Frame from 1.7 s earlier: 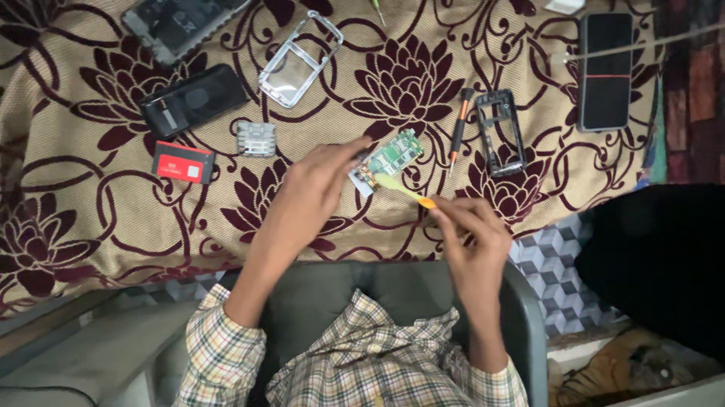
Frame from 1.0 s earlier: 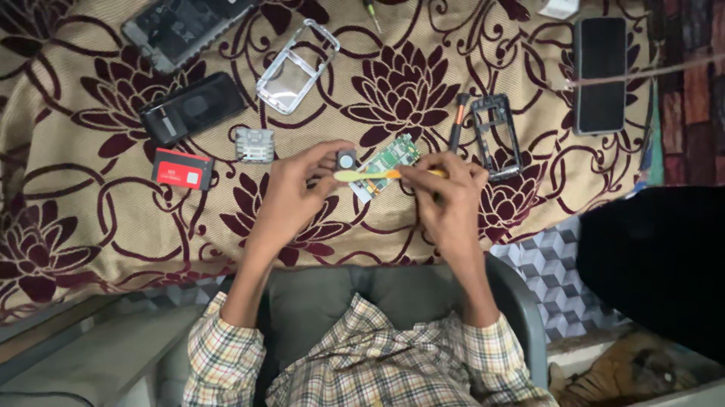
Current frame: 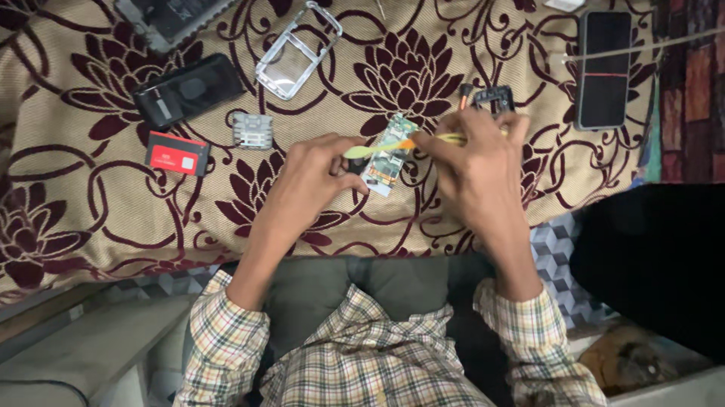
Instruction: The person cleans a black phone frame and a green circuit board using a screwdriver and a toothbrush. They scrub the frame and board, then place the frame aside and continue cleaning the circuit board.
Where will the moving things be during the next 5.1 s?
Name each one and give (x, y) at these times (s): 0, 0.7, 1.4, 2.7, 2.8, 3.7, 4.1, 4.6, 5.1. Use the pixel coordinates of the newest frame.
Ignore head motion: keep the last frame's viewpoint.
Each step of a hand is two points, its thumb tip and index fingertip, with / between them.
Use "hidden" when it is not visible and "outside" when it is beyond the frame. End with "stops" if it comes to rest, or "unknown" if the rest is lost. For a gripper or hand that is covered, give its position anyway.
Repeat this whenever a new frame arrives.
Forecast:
yellow toothbrush: (408, 144) (430, 166) (408, 216) (423, 211) (427, 216) (452, 160) (440, 150) (435, 152) (427, 144)
green circuit board: (389, 154) (394, 150) (397, 149) (403, 148) (403, 149) (397, 147) (396, 146) (403, 147) (393, 146)
left hand: (363, 189)/(362, 143) (358, 174)/(359, 128) (369, 174)/(364, 144) (367, 181)/(370, 154) (367, 177)/(367, 150) (357, 170)/(354, 148) (356, 169)/(351, 151) (379, 189)/(374, 166) (398, 185)/(349, 136)
right hand: (434, 155)/(414, 142) (441, 183)/(441, 167) (415, 236)/(415, 214) (432, 232)/(432, 213) (437, 236)/(437, 219) (453, 180)/(462, 166) (439, 180)/(448, 162) (421, 176)/(417, 150) (388, 169)/(360, 149)

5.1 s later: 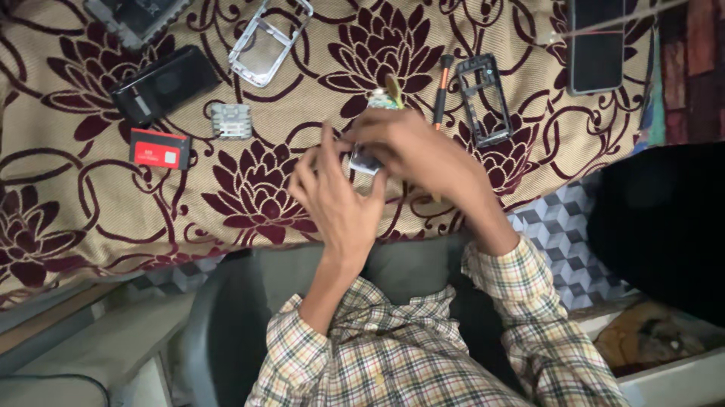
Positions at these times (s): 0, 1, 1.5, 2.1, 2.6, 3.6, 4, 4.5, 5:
yellow toothbrush: (408, 127) (422, 146) (419, 148) (418, 207) (421, 199) (411, 194) (384, 213) (414, 207) (411, 203)
green circuit board: (373, 132) (375, 135) (376, 138) (366, 172) (371, 169) (367, 172) (365, 172) (363, 173) (359, 178)
left hand: (384, 172)/(326, 125) (356, 163)/(352, 141) (366, 175)/(352, 145) (353, 200)/(345, 156) (383, 183)/(370, 151) (376, 192)/(350, 138) (367, 194)/(321, 135) (369, 194)/(328, 137) (362, 202)/(333, 130)
right hand: (370, 157)/(338, 138) (384, 153)/(369, 125) (417, 168)/(429, 143) (425, 219)/(424, 192) (432, 217)/(427, 195) (415, 211)/(407, 189) (398, 230)/(390, 205) (422, 231)/(416, 207) (420, 223)/(413, 205)

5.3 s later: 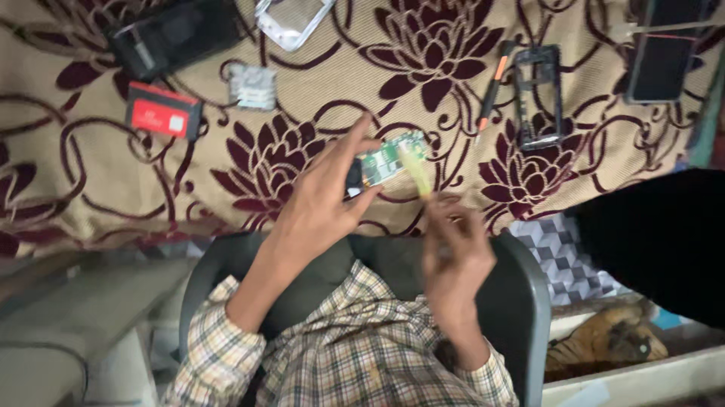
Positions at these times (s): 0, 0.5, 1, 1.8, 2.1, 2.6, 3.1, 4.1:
yellow toothbrush: (428, 198) (425, 205) (468, 157) (445, 105) (450, 99) (465, 91) (506, 109) (479, 107)
green circuit board: (386, 162) (384, 162) (384, 158) (379, 133) (380, 132) (387, 133) (400, 128) (411, 124)
left hand: (382, 186)/(370, 107) (378, 184)/(368, 107) (372, 189)/(364, 108) (375, 162)/(366, 87) (377, 161)/(368, 92) (376, 160)/(387, 108) (393, 170)/(400, 136) (367, 157)/(372, 152)
right hand: (432, 224)/(428, 203) (396, 207)/(406, 204) (445, 157)/(420, 170) (417, 116)/(408, 131) (423, 108)/(409, 132) (442, 92)/(424, 120) (486, 108)/(462, 122) (461, 112)/(440, 117)

